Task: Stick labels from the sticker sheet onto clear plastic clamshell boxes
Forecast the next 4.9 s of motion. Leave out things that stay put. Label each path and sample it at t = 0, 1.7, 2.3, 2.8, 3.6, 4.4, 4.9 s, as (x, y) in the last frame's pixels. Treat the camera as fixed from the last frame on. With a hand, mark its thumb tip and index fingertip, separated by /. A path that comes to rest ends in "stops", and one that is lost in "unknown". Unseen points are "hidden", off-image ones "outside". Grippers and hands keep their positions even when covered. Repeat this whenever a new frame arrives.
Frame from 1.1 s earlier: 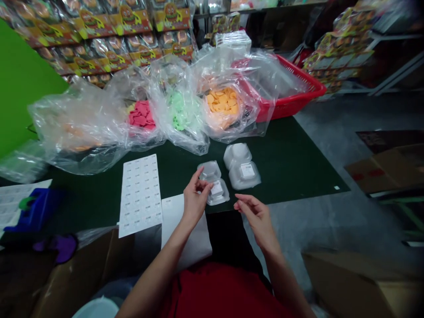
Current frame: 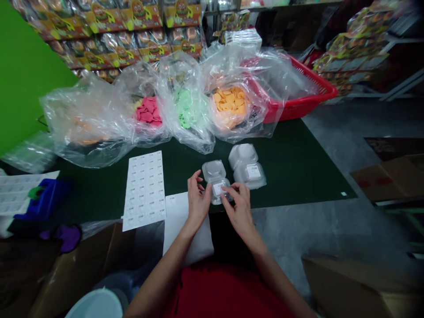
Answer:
white sticker backing sheet: (189, 229) (185, 246) (189, 245) (190, 247) (192, 231) (196, 232) (196, 232)
clear plastic clamshell box: (217, 181) (247, 164) stops
small white label: (219, 189) (254, 172) stops
small white label: (172, 199) hidden hidden hidden (168, 216) (204, 193) (219, 188)
left hand: (210, 185)/(201, 172) (177, 228)/(178, 213) (181, 227)/(177, 220) (177, 229)/(181, 227) (176, 220)/(178, 214) (198, 191)/(199, 195) (214, 183)/(203, 166)
right hand: (222, 195)/(220, 186) (187, 234)/(187, 227) (195, 235)/(192, 224) unknown

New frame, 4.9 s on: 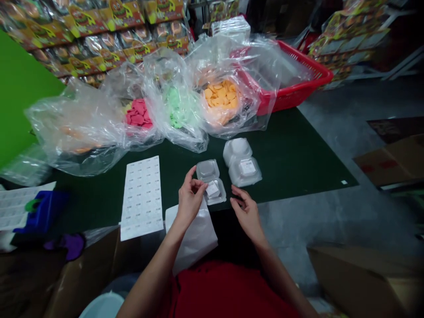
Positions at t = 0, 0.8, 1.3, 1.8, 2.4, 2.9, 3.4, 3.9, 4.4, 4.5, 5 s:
white sticker backing sheet: (194, 234) (194, 234) (194, 234) (195, 229) (197, 238) (198, 241) (194, 239) (195, 234) (195, 220) (194, 218) (187, 214)
clear plastic clamshell box: (211, 180) (211, 181) (209, 180) (208, 180) (206, 183) (205, 183) (204, 183) (206, 182) (205, 184) (206, 183) (234, 160)
small white label: (212, 188) (212, 189) (209, 190) (209, 191) (209, 193) (210, 192) (212, 193) (217, 190) (216, 191) (217, 192) (243, 166)
left hand: (208, 183)/(195, 166) (209, 186)/(204, 167) (195, 188)/(195, 179) (196, 199)/(196, 189) (194, 206)/(192, 217) (196, 215)/(194, 227) (200, 212)/(200, 195) (203, 208)/(205, 191) (197, 198)/(203, 193) (193, 197)/(200, 195) (192, 195)/(200, 194)
right hand: (232, 198)/(230, 187) (219, 199)/(210, 191) (206, 198)/(214, 177) (208, 194)/(215, 174) (201, 197)/(206, 180) (201, 198)/(210, 175) (201, 198)/(211, 176) (206, 194)/(214, 175) (207, 196)/(215, 176) (211, 194)/(218, 175) (234, 168)/(242, 151)

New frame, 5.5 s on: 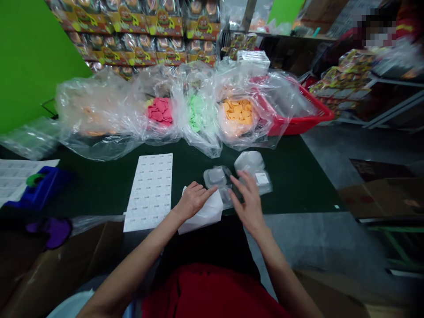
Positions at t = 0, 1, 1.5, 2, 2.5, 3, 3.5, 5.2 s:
white sticker backing sheet: (201, 210) (208, 216) (209, 215) (208, 215) (209, 215) (213, 221) (203, 222) (32, 244)
left hand: (208, 193)/(216, 188) (203, 195)/(202, 194) (202, 196)/(202, 194) (202, 196)/(202, 194) (203, 197)/(202, 198) (213, 206)/(209, 216) (199, 203)/(199, 212) (63, 231)/(61, 232)
right hand: (232, 189)/(232, 176) (237, 185)/(237, 173) (254, 178)/(250, 173) (264, 179)/(271, 171) (249, 178)/(257, 167) (220, 190)/(220, 179) (216, 200)/(218, 184) unknown

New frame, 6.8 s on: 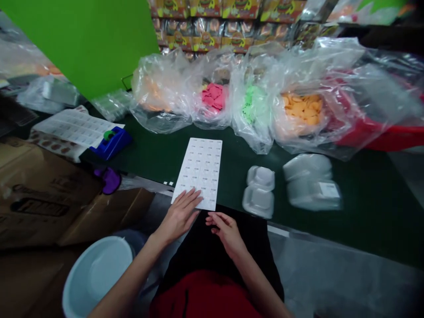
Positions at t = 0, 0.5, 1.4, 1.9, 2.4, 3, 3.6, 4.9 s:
clear plastic clamshell box: (259, 190) (259, 190) (259, 190) (259, 190) (259, 190) (259, 186) (253, 186) (310, 175)
small white label: hidden hidden (214, 195) (255, 213) (266, 192) (264, 196) (257, 196) (324, 185)
left hand: (197, 212)/(205, 199) (209, 202)/(214, 202) (208, 195)/(212, 194) (251, 205)/(252, 211) (267, 189)/(263, 188) (265, 191)/(259, 173) (253, 197)/(248, 183) (227, 186)/(222, 181)
right hand: (212, 214)/(209, 214) (214, 204)/(213, 207) (226, 205)/(219, 213) (259, 213)/(252, 212) (294, 206)/(288, 201) (274, 199)/(269, 193) (264, 196)/(265, 183) (313, 188)/(324, 171)

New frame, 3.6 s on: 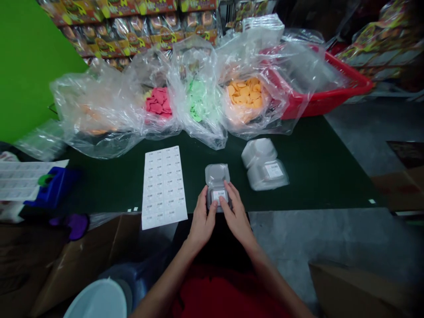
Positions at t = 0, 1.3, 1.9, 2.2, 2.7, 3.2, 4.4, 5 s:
clear plastic clamshell box: (218, 185) (261, 161) (265, 163) stops
small white label: (219, 197) (269, 170) (275, 172) stops
small white label: hidden hidden hidden hidden (169, 220) (188, 225) (218, 199) (218, 198)
left hand: (214, 201)/(209, 187) (185, 200)/(183, 194) (167, 218)/(174, 206) (167, 226)/(172, 225) (166, 220)/(169, 224) (183, 238)/(188, 236) (215, 195)/(206, 180) (202, 193)/(196, 183)
right hand: (222, 198)/(224, 183) (260, 176)/(266, 158) (177, 232)/(178, 228) (172, 224)/(172, 226) (173, 223)/(172, 229) (186, 225)/(188, 229) (231, 203)/(225, 199) (214, 205)/(220, 189)

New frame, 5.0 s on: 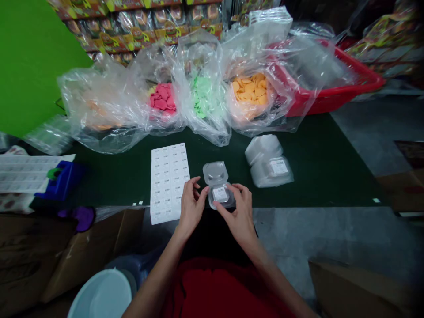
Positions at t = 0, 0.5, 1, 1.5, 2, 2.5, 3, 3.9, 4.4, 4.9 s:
clear plastic clamshell box: (219, 184) (220, 182) (264, 157) (269, 159) stops
small white label: (221, 193) (227, 189) (274, 167) (279, 167) stops
small white label: hidden hidden hidden hidden hidden (164, 217) (188, 216) (221, 193) (221, 193) (226, 190)
left hand: (206, 188)/(200, 178) (198, 194)/(198, 186) (198, 194)/(198, 184) (157, 213)/(162, 210) (163, 224)/(168, 222) (156, 216)/(159, 219) (183, 229)/(185, 222) (218, 189)/(211, 176) (218, 190)/(211, 178) (197, 195)/(197, 190)
right hand: (217, 200)/(223, 184) (215, 199)/(228, 175) (264, 173)/(272, 156) (176, 236)/(176, 228) (167, 222)/(168, 218) (169, 218)/(169, 220) (186, 216)/(189, 220) (242, 195)/(238, 190) (227, 197)/(222, 194) (212, 196)/(223, 174)

